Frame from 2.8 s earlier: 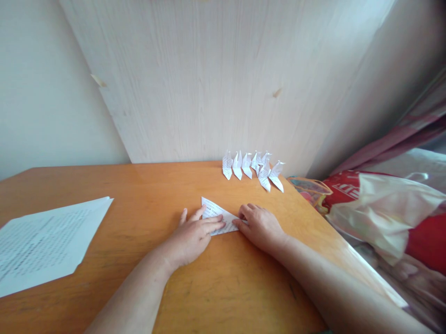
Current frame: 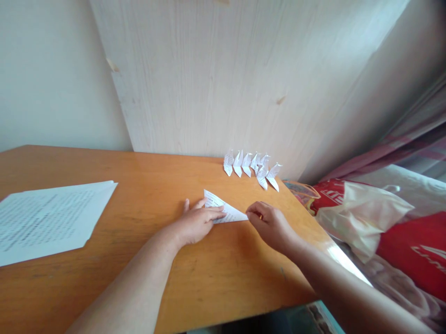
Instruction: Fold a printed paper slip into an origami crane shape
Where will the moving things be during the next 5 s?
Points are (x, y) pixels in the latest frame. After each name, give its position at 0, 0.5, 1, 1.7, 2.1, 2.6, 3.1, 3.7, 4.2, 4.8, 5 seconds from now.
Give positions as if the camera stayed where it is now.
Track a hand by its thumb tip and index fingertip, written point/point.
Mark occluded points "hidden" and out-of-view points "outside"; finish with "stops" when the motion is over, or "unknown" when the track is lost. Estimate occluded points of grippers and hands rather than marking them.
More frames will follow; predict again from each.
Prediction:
folded printed paper slip: (222, 210) (217, 208) (214, 210) (213, 210) (213, 210) (213, 210) (218, 211) (221, 211) stops
left hand: (211, 220)/(228, 217) (212, 219)/(230, 214) (201, 218)/(210, 217) (205, 219)/(211, 218) (208, 218)/(211, 218) (212, 222)/(210, 217) (206, 221)/(210, 217) (208, 221)/(209, 217) (207, 221)/(208, 218) (205, 217)/(208, 217) (202, 206)/(204, 208)
right hand: (251, 214)/(249, 219) (226, 216)/(224, 216) (217, 223)/(220, 219) (212, 223)/(218, 221) (216, 221)/(221, 220) (218, 225)/(221, 222) (230, 224)/(233, 221) (248, 221)/(252, 219) (255, 220)/(258, 219) (256, 211)/(258, 212) (247, 202)/(250, 204)

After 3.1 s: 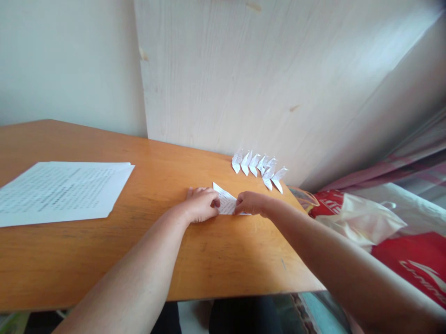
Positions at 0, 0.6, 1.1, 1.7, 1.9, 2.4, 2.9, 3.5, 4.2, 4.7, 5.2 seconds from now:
folded printed paper slip: (226, 202) (229, 203) (229, 203) (230, 203) (230, 203) (227, 202) (231, 198) (236, 191) (234, 196) (244, 198) (245, 192)
left hand: (215, 211)/(218, 207) (217, 210)/(217, 207) (216, 210)/(217, 208) (215, 206)/(217, 206) (213, 196)/(214, 198) (219, 213)/(214, 204) (218, 206)/(220, 189) (221, 189)/(221, 184) (219, 187)/(219, 183) (237, 193)/(234, 186) (234, 192)/(233, 190)
right hand: (237, 216)/(239, 213) (253, 216)/(257, 214) (259, 216)/(263, 215) (262, 208)/(264, 209) (254, 198)/(256, 200) (236, 202)/(238, 203) (240, 199)/(243, 200) (245, 194)/(242, 198) (238, 206)/(239, 204) (246, 197)/(245, 204) (264, 182)/(253, 185)

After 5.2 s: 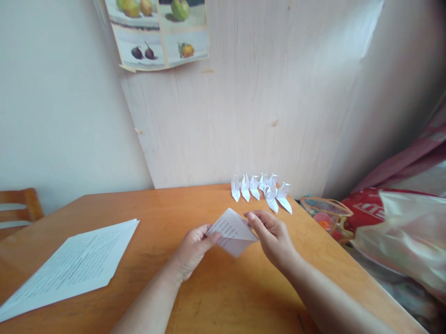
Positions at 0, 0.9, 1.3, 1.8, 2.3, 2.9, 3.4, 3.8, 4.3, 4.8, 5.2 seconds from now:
folded printed paper slip: (233, 232) (228, 230) (228, 232) (231, 226) (233, 237) (226, 243) (222, 246) (224, 251) (221, 255) (227, 262) (228, 264)
left hand: (222, 233)/(225, 229) (219, 230)/(224, 223) (220, 232)/(227, 227) (218, 230)/(220, 230) (224, 235)/(223, 235) (214, 226)/(217, 233) (212, 226)/(217, 230) (217, 230)/(219, 236) (213, 228)/(214, 236) (223, 235)/(224, 242) (225, 236)/(224, 245)
right hand: (250, 216)/(244, 220) (238, 224)/(235, 225) (240, 223)/(235, 225) (244, 220)/(242, 223) (239, 228)/(243, 213) (240, 227)/(243, 234) (237, 232)/(241, 235) (236, 235)/(237, 240) (234, 237)/(236, 246) (230, 240)/(235, 247) (229, 241)/(234, 248)

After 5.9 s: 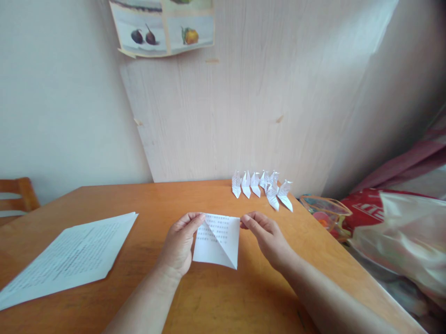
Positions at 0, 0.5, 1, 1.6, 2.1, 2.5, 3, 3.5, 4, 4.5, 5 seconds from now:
folded printed paper slip: (217, 240) (225, 224) (223, 225) (234, 234) (236, 231) (237, 230) (241, 242) (239, 245) (240, 256) (238, 251) (239, 251)
left hand: (207, 216)/(204, 220) (205, 214)/(205, 221) (207, 219)/(207, 226) (222, 231)/(224, 232) (224, 233)/(231, 230) (221, 231)/(229, 228) (221, 228)/(226, 229) (223, 231)/(228, 232) (222, 234)/(225, 230) (220, 230)/(224, 230) (219, 229)/(223, 229)
right hand: (244, 218)/(242, 226) (240, 231)/(241, 238) (240, 243)/(226, 234) (244, 231)/(240, 222) (234, 238)/(230, 237) (234, 246)/(227, 238) (244, 229)/(243, 213) (236, 236)/(237, 238) (241, 233)/(239, 231) (242, 229)/(240, 233) (243, 226)/(242, 232)

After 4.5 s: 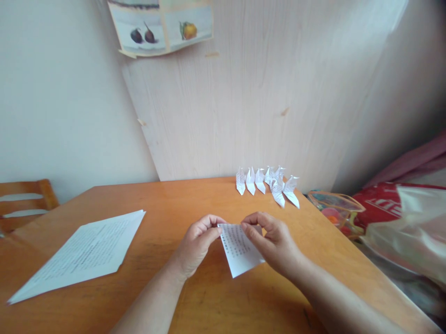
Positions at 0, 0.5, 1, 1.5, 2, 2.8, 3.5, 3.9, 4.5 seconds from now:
folded printed paper slip: (241, 249) (242, 248) (242, 244) (235, 247) (234, 242) (233, 244) (225, 255) (232, 258) (235, 263)
left hand: (223, 227)/(227, 227) (222, 227)/(226, 226) (223, 225)/(226, 225) (219, 221)/(219, 225) (216, 220)/(216, 224) (222, 223)/(226, 228) (223, 223)/(221, 227) (226, 232)/(228, 231) (237, 247)/(239, 248)
right hand: (245, 226)/(243, 231) (246, 224)/(245, 229) (246, 223)/(245, 229) (249, 217)/(246, 232) (244, 223)/(246, 228) (244, 222)/(247, 229) (245, 238)/(250, 247) (251, 241)/(257, 250) (253, 245)/(256, 247)

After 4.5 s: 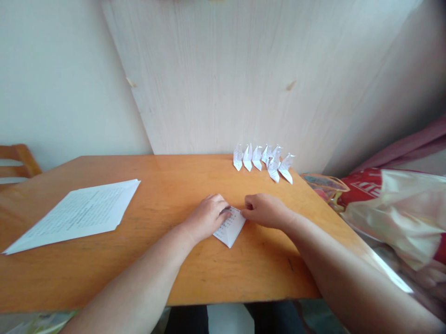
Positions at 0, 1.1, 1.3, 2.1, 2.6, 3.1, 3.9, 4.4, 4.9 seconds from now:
left hand: (231, 213)/(233, 214) (213, 200)/(220, 195) (218, 202)/(225, 201) (221, 210)/(224, 203) (224, 211)/(225, 203) (225, 214)/(223, 203) (216, 211)/(223, 204) (219, 207)/(224, 207) (217, 205)/(223, 207)
right hand: (246, 212)/(249, 214) (227, 225)/(227, 220) (227, 225)/(224, 218) (228, 224)/(225, 218) (231, 237)/(228, 223) (229, 211)/(227, 215) (225, 211)/(219, 208) (224, 212)/(218, 206) (223, 222)/(222, 222)

